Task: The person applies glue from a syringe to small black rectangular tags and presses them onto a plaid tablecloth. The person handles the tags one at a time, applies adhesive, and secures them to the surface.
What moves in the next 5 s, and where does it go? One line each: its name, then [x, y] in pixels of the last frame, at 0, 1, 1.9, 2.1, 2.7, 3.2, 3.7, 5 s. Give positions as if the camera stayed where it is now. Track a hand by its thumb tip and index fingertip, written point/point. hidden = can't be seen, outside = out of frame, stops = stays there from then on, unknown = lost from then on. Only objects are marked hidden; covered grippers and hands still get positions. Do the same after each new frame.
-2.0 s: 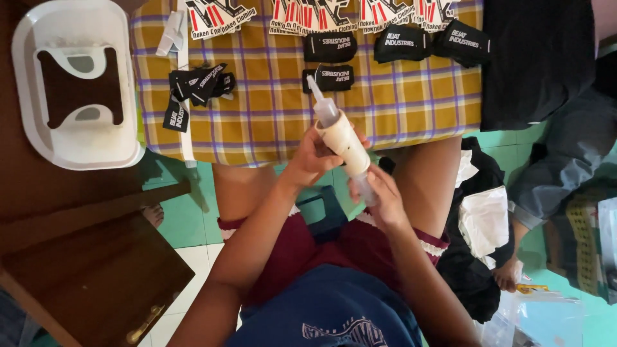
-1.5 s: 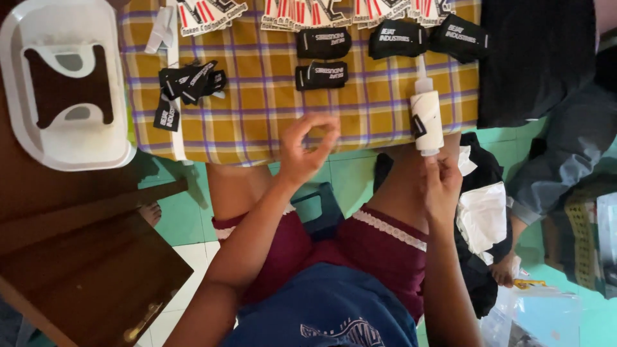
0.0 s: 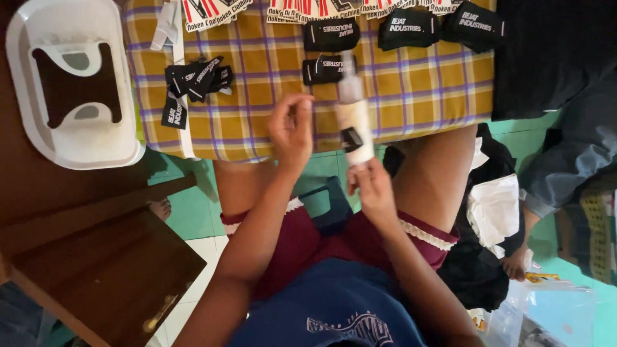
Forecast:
plastic syringe with cardboard tube sleeve: [355, 130] [308, 136] [372, 116] [408, 110] [385, 112] [361, 120] [404, 117] [360, 113]
single black printed tag: [351, 140] [324, 145] [376, 128] [395, 114] [394, 124] [363, 131] [396, 123] hidden
left hand: [308, 101]/[316, 99] [259, 87]/[264, 86] [279, 92]/[284, 92] [280, 93]/[284, 94] [284, 94]/[288, 95] [287, 94]/[291, 96] [309, 105]/[312, 106] [349, 129]/[347, 121]
right hand: [363, 162]/[355, 169] [319, 168]/[313, 173] [376, 151]/[368, 161] [406, 145]/[395, 155] [384, 151]/[376, 160] [366, 154]/[360, 163] [405, 156]/[394, 163] [368, 144]/[375, 118]

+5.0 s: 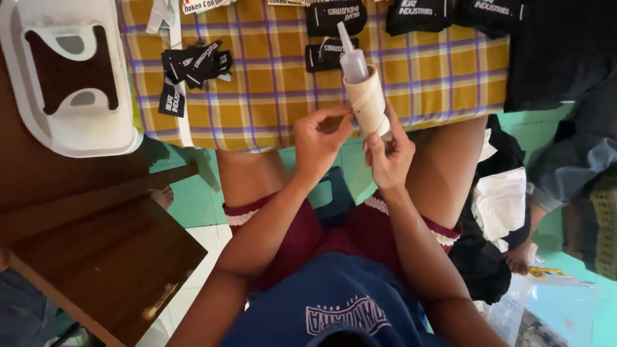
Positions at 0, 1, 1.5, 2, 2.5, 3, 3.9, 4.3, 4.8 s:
plastic syringe with cardboard tube sleeve: [367, 101] [412, 89] [414, 78] [390, 52] [396, 52] [402, 5] outside [361, 1] [355, 4]
single black printed tag: hidden [302, 86] [334, 100] [336, 99] [334, 109] [346, 56] hidden hidden hidden
stack of black printed tags: [327, 55] [327, 55] [327, 55] [327, 55] [327, 55] [327, 55] [327, 55] [327, 55] [341, 57]
left hand: [354, 118]/[353, 110] [310, 104]/[311, 109] [327, 92]/[313, 85] [325, 91]/[315, 89] [353, 102]/[349, 97] [333, 50]/[322, 50] [327, 54]/[324, 32] [326, 56]/[312, 48] [327, 58]/[320, 44]
right hand: [375, 134]/[382, 107] [425, 120]/[382, 128] [371, 115]/[384, 123] [354, 104]/[373, 99] [355, 103]/[357, 92] [361, 57]/[380, 49] [348, 47]/[373, 40] stops

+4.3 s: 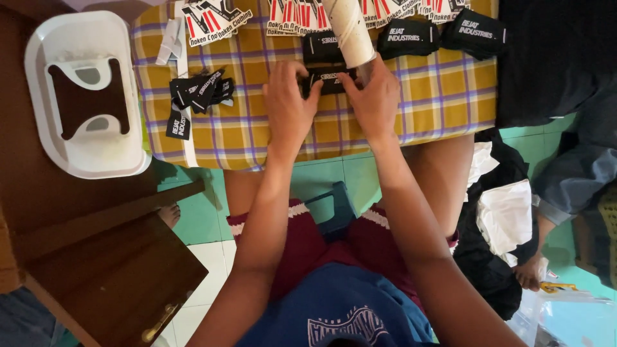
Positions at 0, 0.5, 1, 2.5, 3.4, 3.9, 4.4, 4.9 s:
plastic syringe with cardboard tube sleeve: [350, 29] [344, 32] [395, 65] [363, 86] stops
stack of black printed tags: [328, 82] [330, 82] [270, 80] [344, 122] [348, 128] [345, 123] [354, 129] [351, 110]
left hand: [319, 80]/[304, 73] [319, 82]/[312, 69] [263, 84]/[257, 79] [331, 120]/[329, 117] [343, 126]/[339, 113] [335, 116]/[334, 107] [344, 122]/[346, 113] [344, 123]/[339, 98]
right hand: [340, 72]/[361, 59] [339, 74]/[360, 61] [418, 98]/[423, 84] [332, 142]/[338, 104] [345, 139]/[351, 122] [348, 130]/[350, 112] [354, 139]/[348, 114] [345, 131]/[352, 93]

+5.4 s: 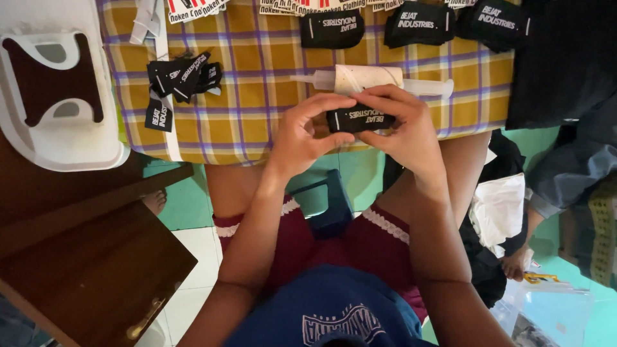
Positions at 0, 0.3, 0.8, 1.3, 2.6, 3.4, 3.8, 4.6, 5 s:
stack of black printed tags: [361, 119] [358, 116] [338, 112] [332, 117] [332, 116] [333, 99] [331, 99] [330, 99] [334, 106]
left hand: [356, 137]/[352, 100] [346, 117]/[338, 86] [329, 109]/[319, 90] [329, 107]/[312, 79] [335, 114]/[334, 90] [339, 113]/[330, 129] [331, 110]/[333, 103] [329, 111]/[325, 111] [323, 107]/[325, 97]
right hand: [354, 134]/[355, 101] [346, 136]/[350, 98] [336, 122]/[348, 112] [336, 119]/[336, 110] [343, 113]/[347, 103] [349, 116]/[352, 107] [336, 125]/[338, 117] [328, 128]/[337, 111] [336, 119]/[335, 109]

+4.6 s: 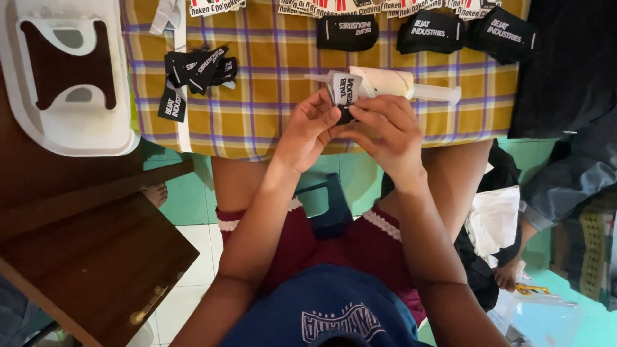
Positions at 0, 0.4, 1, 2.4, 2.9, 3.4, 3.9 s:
stack of black printed tags: [345, 97] [348, 105] [346, 99] [361, 114] [357, 114] [344, 132] [345, 129]
left hand: [344, 109]/[339, 109] [336, 106]/[338, 96] [331, 103]/[349, 101] [351, 119]/[346, 105] [342, 120]/[343, 102] [351, 146]/[354, 134] [358, 134]/[360, 142]
right hand: [341, 126]/[352, 109] [350, 117]/[350, 108] [346, 112]/[354, 95] [354, 126]/[373, 92] [372, 114]/[380, 97] [347, 128]/[347, 113] [352, 124]/[339, 100]

